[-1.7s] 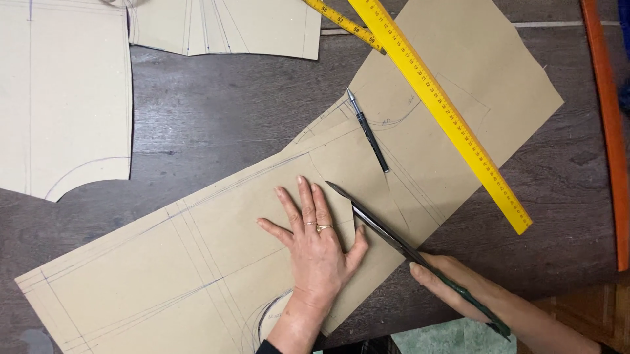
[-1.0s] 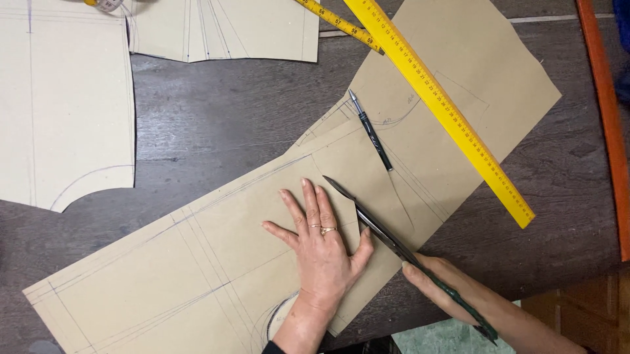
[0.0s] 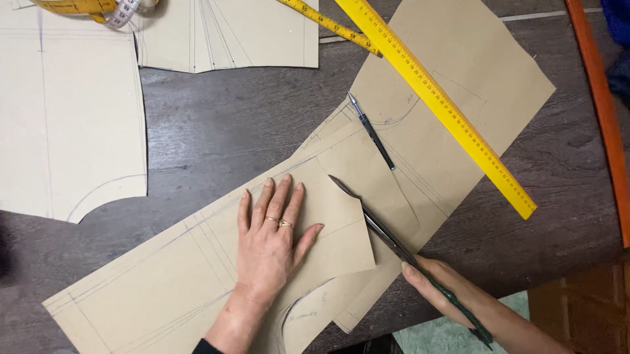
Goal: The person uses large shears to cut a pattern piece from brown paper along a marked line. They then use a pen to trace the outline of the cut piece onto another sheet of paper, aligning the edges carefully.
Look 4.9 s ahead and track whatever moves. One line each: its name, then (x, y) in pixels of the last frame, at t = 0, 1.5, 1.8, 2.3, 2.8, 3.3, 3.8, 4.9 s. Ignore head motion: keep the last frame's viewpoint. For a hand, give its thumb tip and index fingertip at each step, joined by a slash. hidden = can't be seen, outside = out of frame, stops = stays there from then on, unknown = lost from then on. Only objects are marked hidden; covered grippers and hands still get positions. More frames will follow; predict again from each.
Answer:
large green-handled shears: (406, 256) (398, 255) (395, 255) (380, 252) (374, 251) (373, 254) (371, 259) (494, 209)
brown paper bodice pattern piece: (217, 290) (206, 292) (203, 292) (203, 291) (200, 292) (201, 292) (200, 293) (238, 274)
curved brown paper offcut strip: (379, 189) (379, 189) (379, 189) (379, 189) (379, 189) (379, 189) (379, 189) (381, 159)
left hand: (321, 226)/(301, 185) (318, 223)/(295, 185) (318, 223)/(294, 185) (317, 223)/(292, 185) (316, 224)/(292, 186) (317, 223)/(292, 186) (316, 224)/(289, 186) (368, 171)/(354, 125)
right hand: (402, 268)/(396, 278) (393, 265)/(399, 283) (389, 264)/(374, 262) (376, 255)/(370, 263) (368, 258)/(352, 255) (363, 257)/(375, 285) (355, 243)/(336, 249) (472, 221)/(475, 228)

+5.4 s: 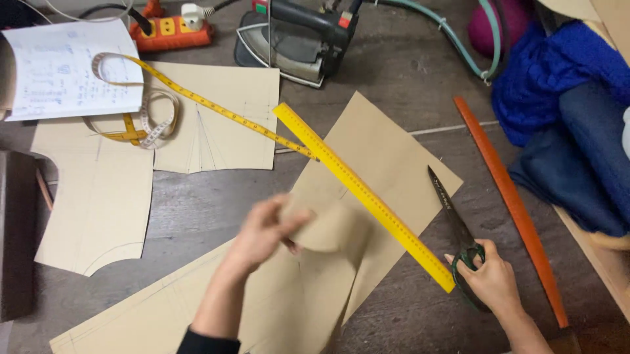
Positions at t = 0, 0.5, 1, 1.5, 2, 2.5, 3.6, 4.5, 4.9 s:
large green-handled shears: (461, 234) (461, 217) (476, 216) stops
brown paper bodice pattern piece: (177, 320) (177, 320) (207, 318) (211, 325) (216, 335) outside (316, 134) (405, 20) (391, 24)
curved brown paper offcut strip: (320, 231) (46, 196) (65, 182) stops
yellow straight ruler: (364, 197) (364, 197) (364, 197) (357, 209) (303, 231) (294, 238) (323, 320) (323, 320) (251, 184)
black pen: (350, 206) (350, 206) (350, 206) (350, 206) (350, 206) (350, 206) (350, 206) (226, 267) (181, 222)
left hand: (305, 216)/(299, 208) (66, 273)/(37, 274) (205, 288)/(174, 262) (192, 291)/(181, 287) (204, 307)/(176, 289) (198, 329)/(174, 321) (283, 244)/(288, 262) (233, 280)/(238, 268) (280, 204)/(279, 186)
right hand: (451, 261)/(475, 243) (464, 243)/(480, 222) (478, 244)/(496, 233) (372, 241)/(374, 217) (333, 275)/(332, 249) (324, 283)/(322, 256) (345, 327)/(314, 279) (440, 75)/(437, 55) (416, 66)/(415, 58)

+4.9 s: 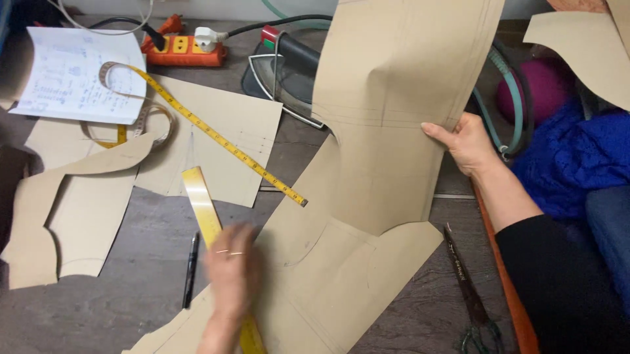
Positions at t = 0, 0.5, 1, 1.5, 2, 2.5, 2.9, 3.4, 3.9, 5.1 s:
brown paper bodice pattern piece: (399, 84) (386, 97) (394, 108) (394, 112) (395, 115) (394, 114) stops
yellow straight ruler: (212, 231) (223, 258) stops
left hand: (249, 250)/(252, 230) (341, 209)/(328, 209) (344, 212)/(331, 210) (339, 215)/(328, 209) (339, 216)/(329, 209) (338, 218)/(330, 207) (361, 241)/(362, 218) (376, 248)/(365, 220) (375, 249)/(364, 220) (371, 257)/(371, 226)
right hand: (425, 128)/(427, 118) (418, 158)/(424, 140) (422, 199)/(420, 187) (422, 199)/(423, 186) (423, 200)/(425, 187) (421, 198)/(426, 184) (422, 199)/(425, 189) (421, 197)/(424, 189) (420, 197)/(425, 192) (421, 195)/(423, 180)

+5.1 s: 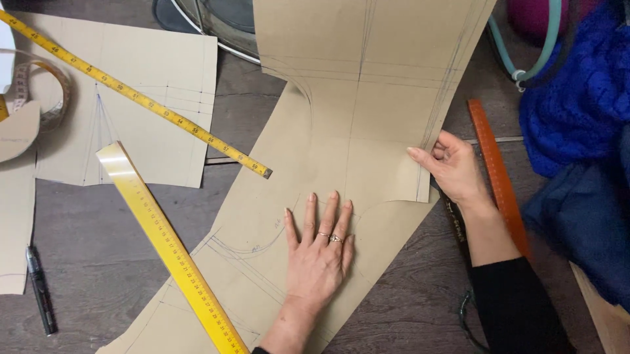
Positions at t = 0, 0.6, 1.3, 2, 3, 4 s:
right hand: (410, 151)/(412, 132) (410, 152)/(411, 134) (409, 153)/(411, 138) (408, 153)/(413, 135) (408, 151)/(413, 133) (427, 151)/(437, 140)

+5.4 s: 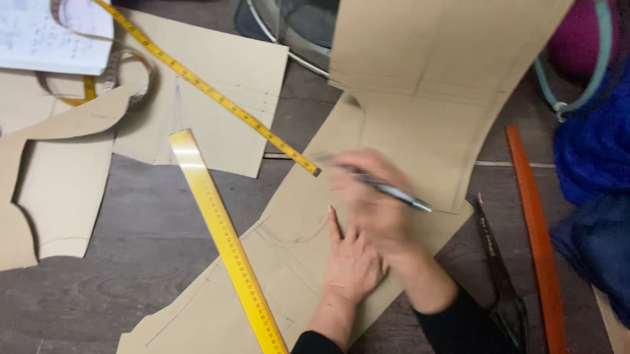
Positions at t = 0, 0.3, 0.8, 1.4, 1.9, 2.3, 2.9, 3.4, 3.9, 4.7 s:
brown paper bodice pattern piece: (428, 54) (429, 67) (424, 72) (421, 75) (416, 80) (417, 84) stops
black pen: (386, 189) (451, 237) (442, 227) (445, 224) (444, 244) (390, 216) (380, 214) stops
left hand: (385, 251)/(384, 218) (393, 242)/(394, 207) (388, 233)/(393, 203) (356, 197)/(367, 190) (347, 187)/(365, 194) (343, 193)/(365, 195) (345, 188)/(351, 173) (344, 193)/(348, 164) stops
right hand: (334, 188)/(330, 177) (433, 228)/(427, 213) (427, 226)/(415, 210) (429, 224)/(416, 210) (421, 235)/(415, 216) (372, 212)/(367, 205) (364, 212)/(363, 206) stops

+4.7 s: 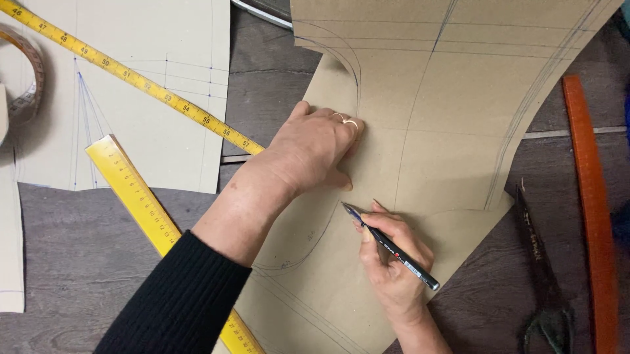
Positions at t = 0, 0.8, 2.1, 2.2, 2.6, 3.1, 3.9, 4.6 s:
brown paper bodice pattern piece: (440, 28) (441, 29) (442, 19) (442, 15) outside outside outside (5, 319)
black pen: (391, 246) (392, 245) (393, 244) (395, 244) (401, 240) (471, 292) (478, 212) (478, 214)
large brown paper sheet with drawn lines: (313, 293) (313, 293) (313, 293) (313, 293) (313, 293) (313, 293) (304, 276) (312, 266)
left hand: (343, 191)/(341, 155) (342, 191)/(343, 152) (342, 189)/(341, 153) (342, 190)/(340, 154) (383, 160)/(352, 104) (278, 177)/(267, 168) outside outside
right hand: (368, 224)/(366, 218) (368, 226)/(365, 218) (370, 226)/(367, 218) (370, 231)/(366, 223) (375, 232)/(371, 228) (438, 280)/(421, 263) (440, 208)/(469, 175) (456, 207)/(466, 196)

